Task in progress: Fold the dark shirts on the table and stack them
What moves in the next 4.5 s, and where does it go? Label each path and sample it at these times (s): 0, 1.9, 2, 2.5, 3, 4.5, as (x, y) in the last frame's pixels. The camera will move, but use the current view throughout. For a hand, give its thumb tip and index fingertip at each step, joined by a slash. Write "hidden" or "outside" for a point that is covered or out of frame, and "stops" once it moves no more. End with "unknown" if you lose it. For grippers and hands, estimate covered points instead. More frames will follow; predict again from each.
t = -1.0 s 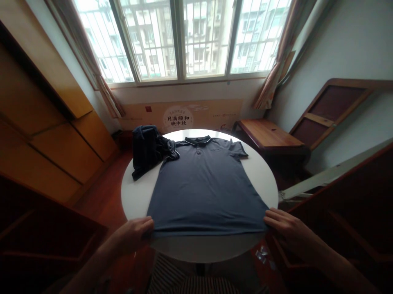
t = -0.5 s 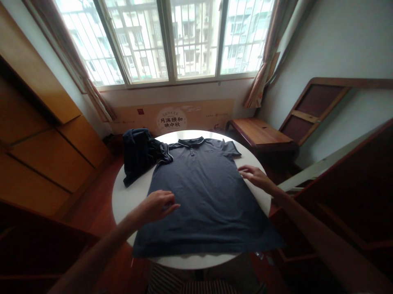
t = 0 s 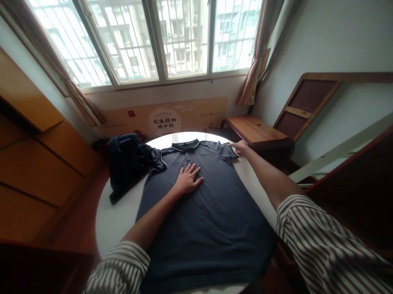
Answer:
left hand: (203, 178)/(200, 168) (204, 179)/(201, 168) (204, 180)/(201, 168) (204, 179)/(201, 168) (204, 179)/(201, 168) (162, 149)/(163, 149)

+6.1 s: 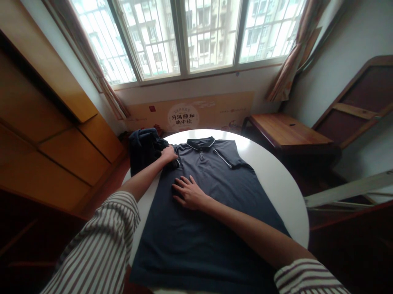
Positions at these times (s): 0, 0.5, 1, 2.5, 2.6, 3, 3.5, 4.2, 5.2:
dark grey-blue polo shirt: (204, 196) (208, 195) (211, 196) (209, 206) (210, 206) (211, 205) (210, 203) (208, 200) (210, 199)
left hand: (181, 155)/(173, 148) (173, 142)/(170, 144) (165, 140)/(164, 134) (147, 284)/(147, 271) (152, 274)/(151, 263) (189, 149)/(190, 149) (188, 147)/(187, 145) (186, 144)/(189, 141) unknown
right hand: (174, 197)/(172, 186) (217, 160)/(222, 157) (258, 146)/(262, 145) unknown

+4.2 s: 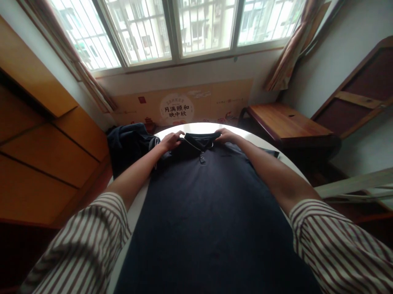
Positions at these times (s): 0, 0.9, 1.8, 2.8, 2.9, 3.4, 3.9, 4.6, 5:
dark grey-blue polo shirt: (208, 204) (208, 201) (210, 201) (208, 206) (208, 206) (213, 217) (213, 219) (210, 207) (210, 206)
right hand: (212, 143)/(213, 138) (217, 132)/(219, 133) (250, 147)/(256, 146) outside/(262, 288) outside/(280, 287) outside outside/(297, 286) (162, 201)/(164, 181) (161, 201)/(163, 181)

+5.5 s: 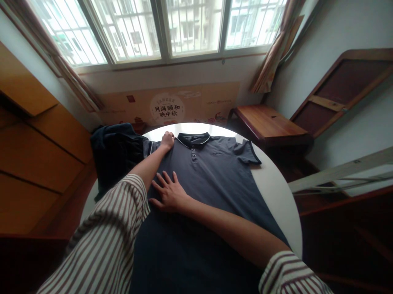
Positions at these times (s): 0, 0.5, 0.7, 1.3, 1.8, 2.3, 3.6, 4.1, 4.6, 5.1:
left hand: (174, 137)/(175, 137) (168, 143)/(168, 139) (169, 143)/(170, 138) (178, 148)/(179, 141) stops
right hand: (149, 202)/(151, 182) (148, 201)/(151, 181) (149, 202)/(151, 182) (209, 146)/(207, 143) (210, 144)/(213, 138) (211, 142)/(213, 136) unknown

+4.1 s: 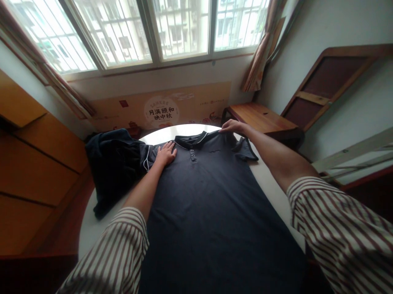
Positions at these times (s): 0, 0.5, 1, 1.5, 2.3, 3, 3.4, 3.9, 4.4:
dark grey-blue polo shirt: (200, 207) (203, 204) (206, 200) (205, 202) (204, 203) stops

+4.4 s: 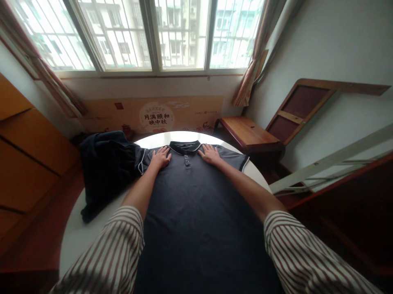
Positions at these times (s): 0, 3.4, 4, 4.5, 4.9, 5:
left hand: (171, 154)/(170, 148) (175, 170)/(172, 161) (175, 170)/(172, 162) (152, 148)/(150, 150) unknown
right hand: (198, 151)/(202, 145) (227, 149)/(231, 142) (218, 151)/(217, 150) unknown

